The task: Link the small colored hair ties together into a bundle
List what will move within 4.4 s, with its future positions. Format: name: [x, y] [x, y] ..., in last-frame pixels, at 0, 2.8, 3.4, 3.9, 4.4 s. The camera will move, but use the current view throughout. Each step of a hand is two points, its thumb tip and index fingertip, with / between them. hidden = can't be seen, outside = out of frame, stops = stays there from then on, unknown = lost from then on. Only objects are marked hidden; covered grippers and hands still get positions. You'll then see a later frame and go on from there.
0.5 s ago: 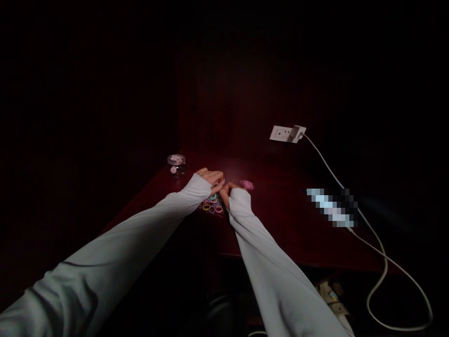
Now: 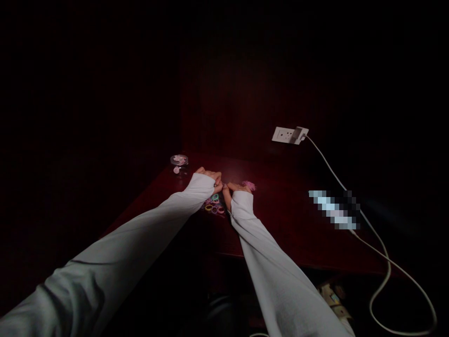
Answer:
left hand: [218, 184]/[216, 186] [219, 177]/[215, 183] [217, 178]/[213, 183] [220, 195]/[221, 185] [217, 177]/[215, 180]
right hand: [225, 186]/[225, 195] [257, 177]/[257, 186] [257, 181]/[256, 185] [232, 186]/[230, 190] [226, 189]/[224, 193]

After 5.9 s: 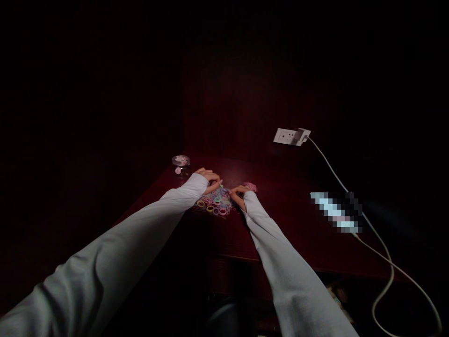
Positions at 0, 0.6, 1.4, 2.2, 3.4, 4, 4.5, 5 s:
left hand: [221, 181]/[215, 187] [220, 181]/[215, 187] [224, 189]/[220, 192] [224, 185]/[218, 191] [223, 185]/[217, 191] [223, 186]/[218, 192] [223, 186]/[219, 191] [222, 182]/[217, 188]

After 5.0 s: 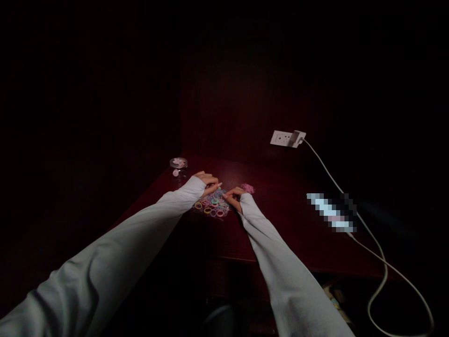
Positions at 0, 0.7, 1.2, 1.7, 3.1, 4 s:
left hand: [219, 184]/[214, 190] [221, 190]/[217, 194] [219, 184]/[215, 188] [221, 188]/[218, 191] [213, 204]/[217, 186] unknown
right hand: [219, 194]/[222, 199] [220, 194]/[226, 200] [223, 194]/[227, 198] [225, 189]/[225, 194] [225, 213]/[221, 190] [220, 200]/[218, 194]

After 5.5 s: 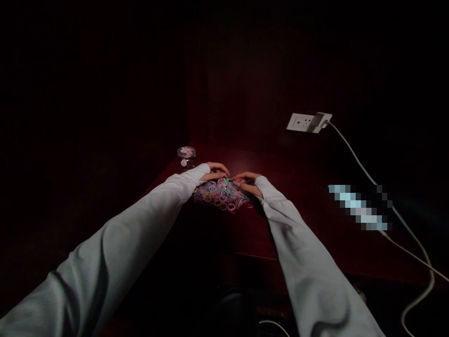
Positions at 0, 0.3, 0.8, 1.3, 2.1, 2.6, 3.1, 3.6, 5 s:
pile of multicolored hair ties: [222, 194] [222, 194] [231, 196] [226, 192] [223, 192] [222, 195] stops
left hand: [227, 175]/[228, 176] [230, 185]/[233, 177] [233, 204]/[241, 188] [233, 182]/[237, 177] [228, 178]/[232, 173] [229, 180]/[231, 174] [227, 178]/[229, 175] [226, 186]/[231, 185] [231, 185]/[228, 186]
right hand: [232, 183]/[233, 181] [238, 173]/[239, 176] [239, 176]/[246, 184] [238, 177]/[244, 186] [233, 185]/[239, 188] [231, 191]/[230, 188] [231, 185]/[231, 183] stops

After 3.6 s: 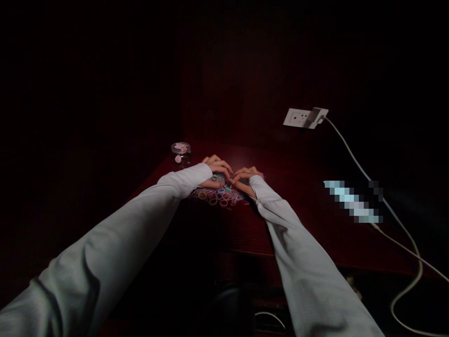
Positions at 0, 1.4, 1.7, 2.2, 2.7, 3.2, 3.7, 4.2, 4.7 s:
left hand: [222, 183]/[228, 181] [227, 182]/[224, 183] [227, 179]/[224, 181] [228, 175]/[225, 178] stops

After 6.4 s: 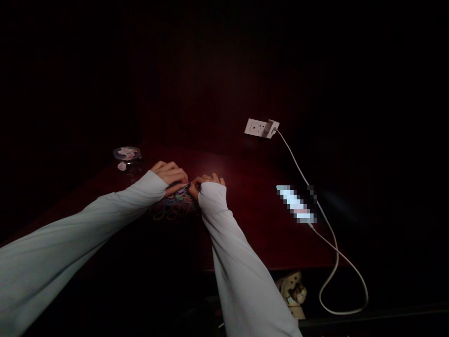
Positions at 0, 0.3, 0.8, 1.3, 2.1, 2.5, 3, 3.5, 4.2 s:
left hand: [187, 183]/[185, 186] [180, 177]/[179, 178] [183, 182]/[182, 183] stops
right hand: [193, 184]/[194, 187] [195, 182]/[196, 185] [183, 189]/[184, 189] [185, 187]/[187, 188] [187, 189]/[187, 190] [187, 189]/[187, 190] [186, 189]/[187, 190] [188, 190]/[187, 191] [185, 188]/[186, 187]

